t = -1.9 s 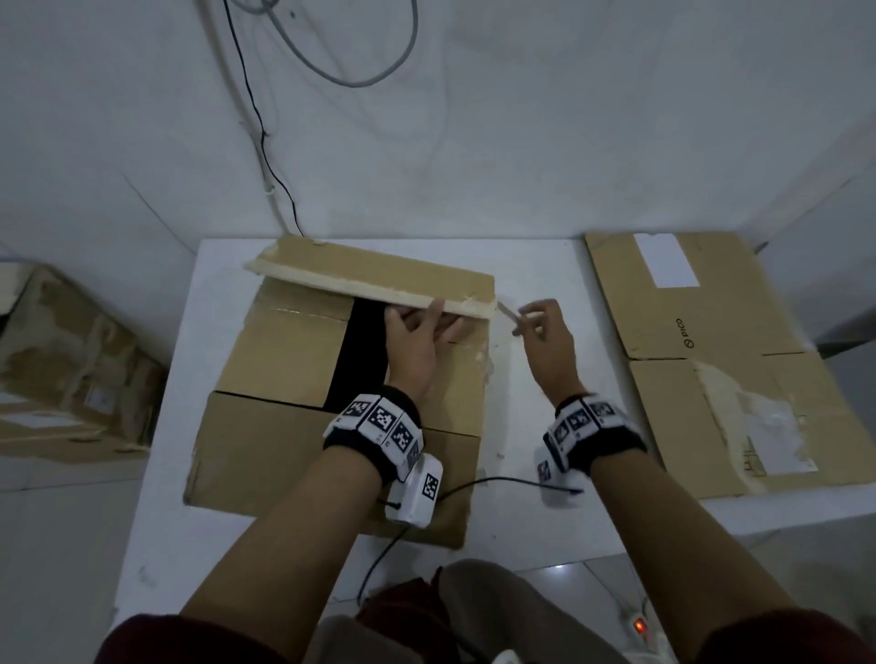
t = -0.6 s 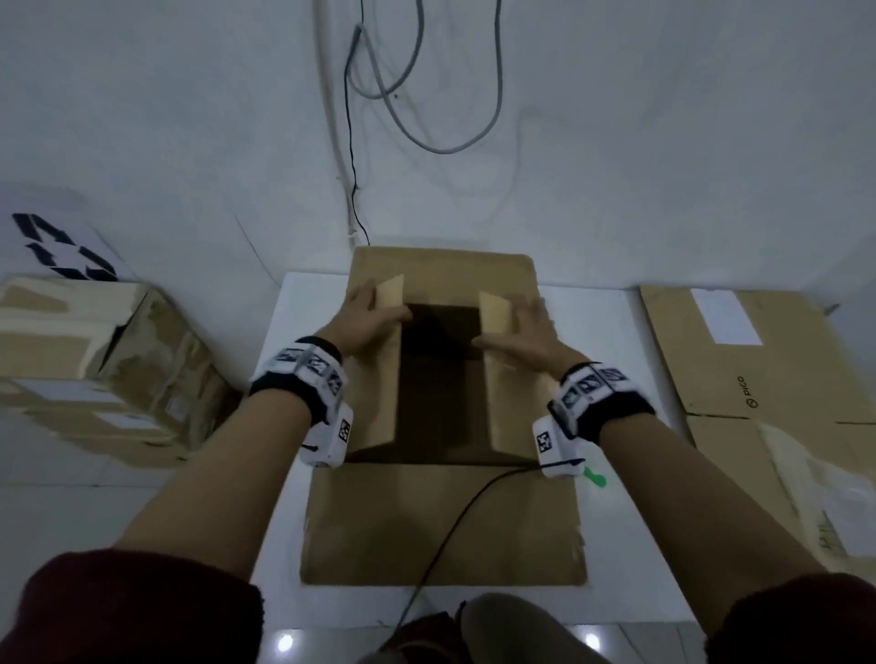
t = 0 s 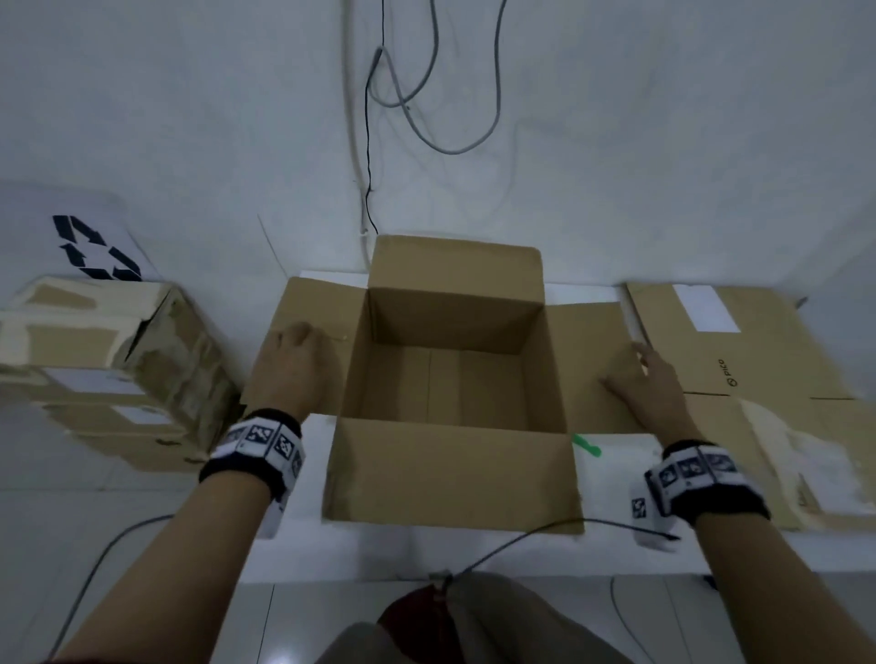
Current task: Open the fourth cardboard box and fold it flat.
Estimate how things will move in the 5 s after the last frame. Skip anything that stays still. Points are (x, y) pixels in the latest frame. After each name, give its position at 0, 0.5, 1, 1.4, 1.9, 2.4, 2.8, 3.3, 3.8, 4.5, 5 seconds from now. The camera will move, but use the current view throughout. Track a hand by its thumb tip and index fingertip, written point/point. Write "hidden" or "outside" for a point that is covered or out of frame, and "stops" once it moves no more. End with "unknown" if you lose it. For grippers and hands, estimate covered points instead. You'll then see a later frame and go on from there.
brown cardboard box with torn surface and barcode label: (452, 381) (453, 381) (451, 375) (415, 358) (432, 356) (445, 354) (441, 356) (427, 354) (423, 341) (427, 384) (426, 397)
left hand: (327, 354)/(310, 332) (350, 398)/(351, 356) (323, 352)/(312, 343) (326, 363)/(342, 393) (317, 287)/(339, 286) (488, 343)/(394, 281) (381, 348)/(367, 371) (396, 283)/(392, 323) (425, 257)/(371, 269) (393, 361)/(381, 333) (347, 400)/(304, 383)
right hand: (604, 376)/(630, 347) (528, 409)/(555, 366) (500, 458)/(533, 460) (457, 347)/(476, 352) (492, 335)/(503, 350) (498, 339)/(501, 347) (483, 342)/(494, 339) (458, 326)/(472, 329) (462, 306)/(494, 296) (441, 359)/(456, 317) (503, 378)/(525, 356)

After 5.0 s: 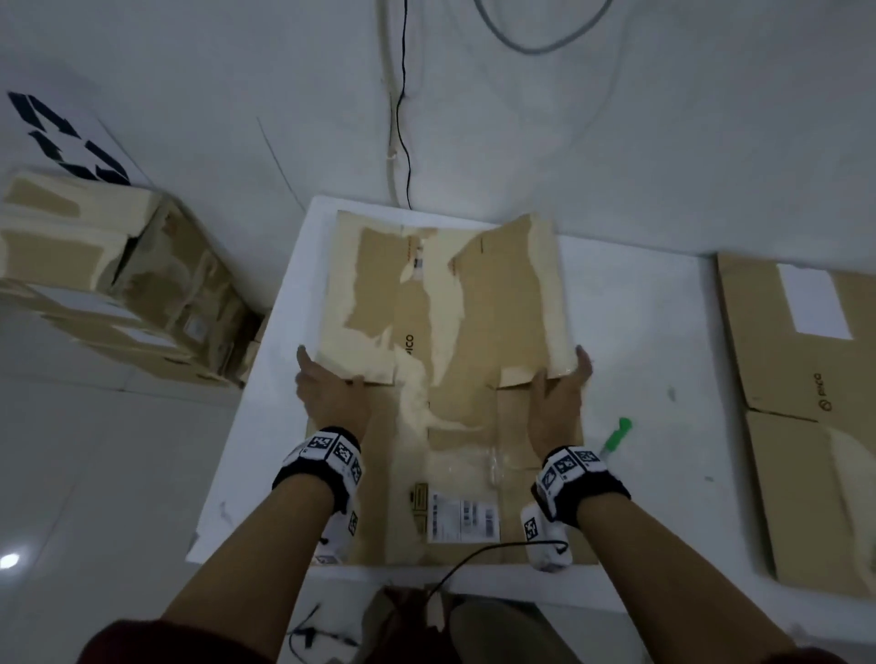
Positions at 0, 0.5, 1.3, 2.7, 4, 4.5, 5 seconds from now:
brown cardboard box with torn surface and barcode label: (445, 383) (440, 386) (441, 395) (442, 385) (465, 430) (673, 409) outside
left hand: (352, 375)/(302, 350) (410, 416)/(398, 379) (423, 478)/(411, 445) (382, 345)/(360, 315) (353, 408)/(348, 407) (555, 345)/(545, 341) (792, 371)/(771, 371)
right hand: (542, 372)/(573, 348) (476, 426)/(495, 389) (462, 482)/(471, 444) (509, 348)/(524, 320) (585, 414)/(589, 402) (861, 400)/(853, 396) outside

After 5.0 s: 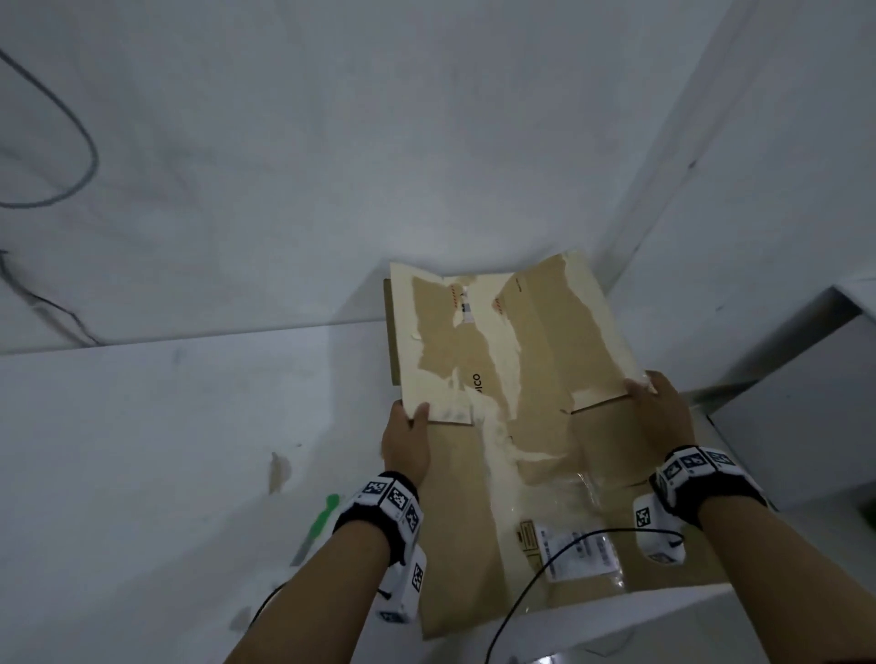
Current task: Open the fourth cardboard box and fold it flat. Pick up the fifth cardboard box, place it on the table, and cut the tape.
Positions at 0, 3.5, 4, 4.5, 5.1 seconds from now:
taped brown PICO box with blank white label: outside outside outside (52, 530) (3, 609)

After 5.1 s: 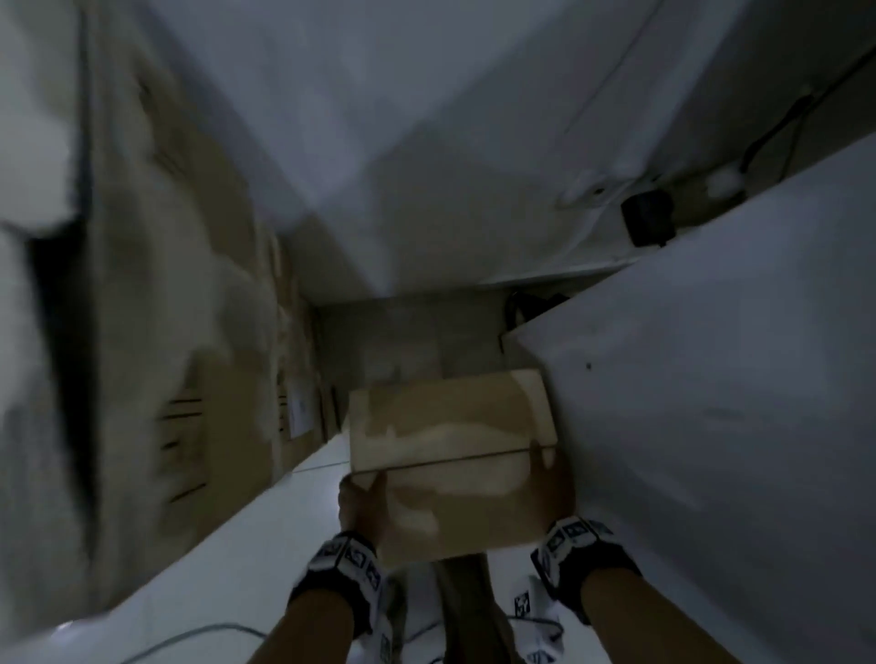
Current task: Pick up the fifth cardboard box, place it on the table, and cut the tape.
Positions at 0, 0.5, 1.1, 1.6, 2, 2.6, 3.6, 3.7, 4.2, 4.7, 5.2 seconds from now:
taped brown PICO box with blank white label: (454, 463) outside hidden hidden hidden hidden hidden hidden hidden hidden hidden
left hand: (384, 469)/(360, 474) outside unknown
right hand: (533, 433)/(543, 445) outside unknown

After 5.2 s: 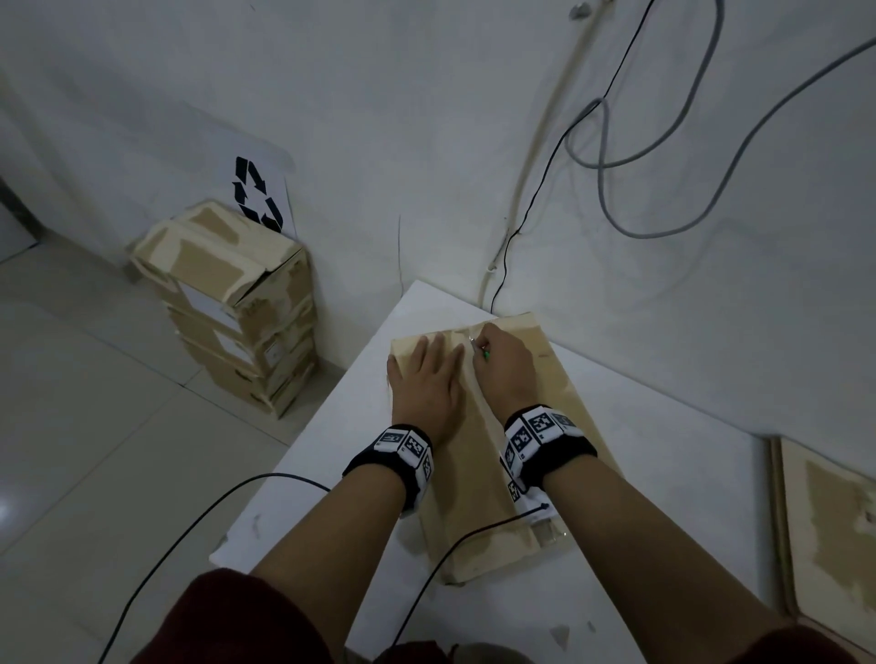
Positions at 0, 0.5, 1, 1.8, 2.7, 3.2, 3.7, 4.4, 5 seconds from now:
taped brown PICO box with blank white label: (490, 441) (489, 440) (505, 449) (502, 453) (507, 467) (503, 465) (500, 469) (510, 482) (517, 497)
small green-handled knife: (483, 350) (479, 356) (507, 419) (579, 565) (616, 582) (606, 584) (588, 579) (603, 663) (593, 656)
left hand: (456, 372)/(459, 344) (456, 371)/(459, 345) (495, 434)/(489, 398) (489, 441)/(487, 406) (564, 596)/(555, 523) (565, 588)/(556, 527) (570, 536)/(556, 525) (541, 573)/(557, 532) (552, 556)/(539, 545)
right hand: (480, 346)/(480, 349) (487, 362)/(481, 365) (512, 417)/(509, 421) (566, 554)/(568, 572) (590, 562)/(593, 571) (591, 572)/(591, 575) (570, 576)/(570, 576) (581, 630)/(576, 626) (568, 624)/(566, 624)

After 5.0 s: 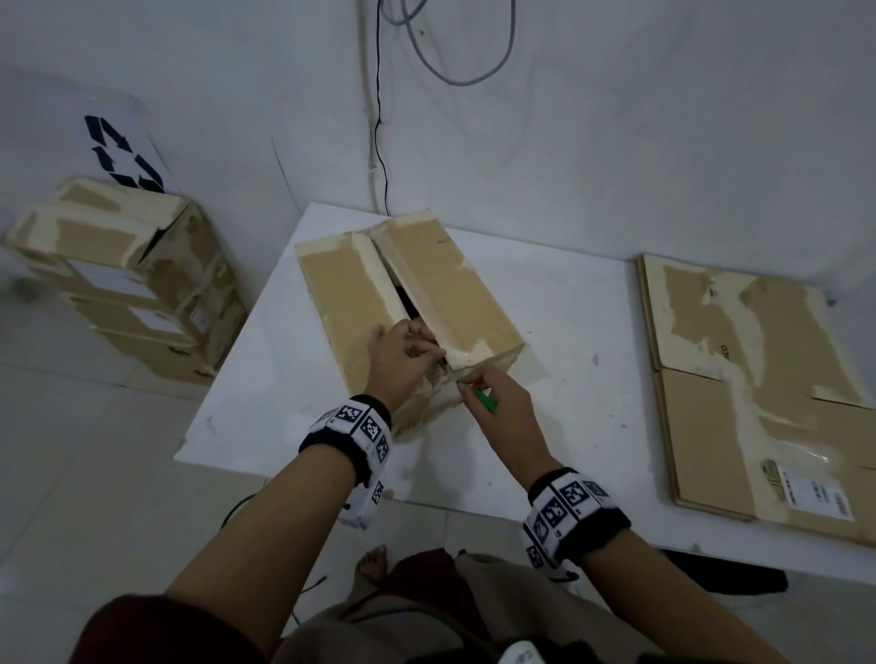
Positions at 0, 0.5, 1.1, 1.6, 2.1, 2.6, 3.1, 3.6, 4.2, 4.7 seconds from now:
taped brown PICO box with blank white label: (407, 312) (409, 315) (414, 321) (393, 337) (393, 347) (392, 343) (397, 341) stops
small green-handled knife: (482, 397) (493, 385) (532, 317) (523, 347) (488, 315) (510, 315) (521, 322) (533, 338) (541, 346) (528, 349)
left hand: (446, 349)/(433, 343) (455, 352)/(430, 344) (426, 351)/(415, 314) (424, 342)/(390, 319) (469, 383)/(440, 329) (468, 384)/(445, 332) (472, 380)/(462, 327) (474, 379)/(464, 326) (506, 384)/(487, 342) (504, 380)/(488, 340)
right hand: (463, 386)/(462, 387) (480, 373)/(478, 378) (530, 317)/(529, 312) (524, 347)/(524, 349) (474, 325)/(470, 324) (496, 324)/(489, 328) (510, 334)/(500, 337) (523, 345)/(519, 342) stops

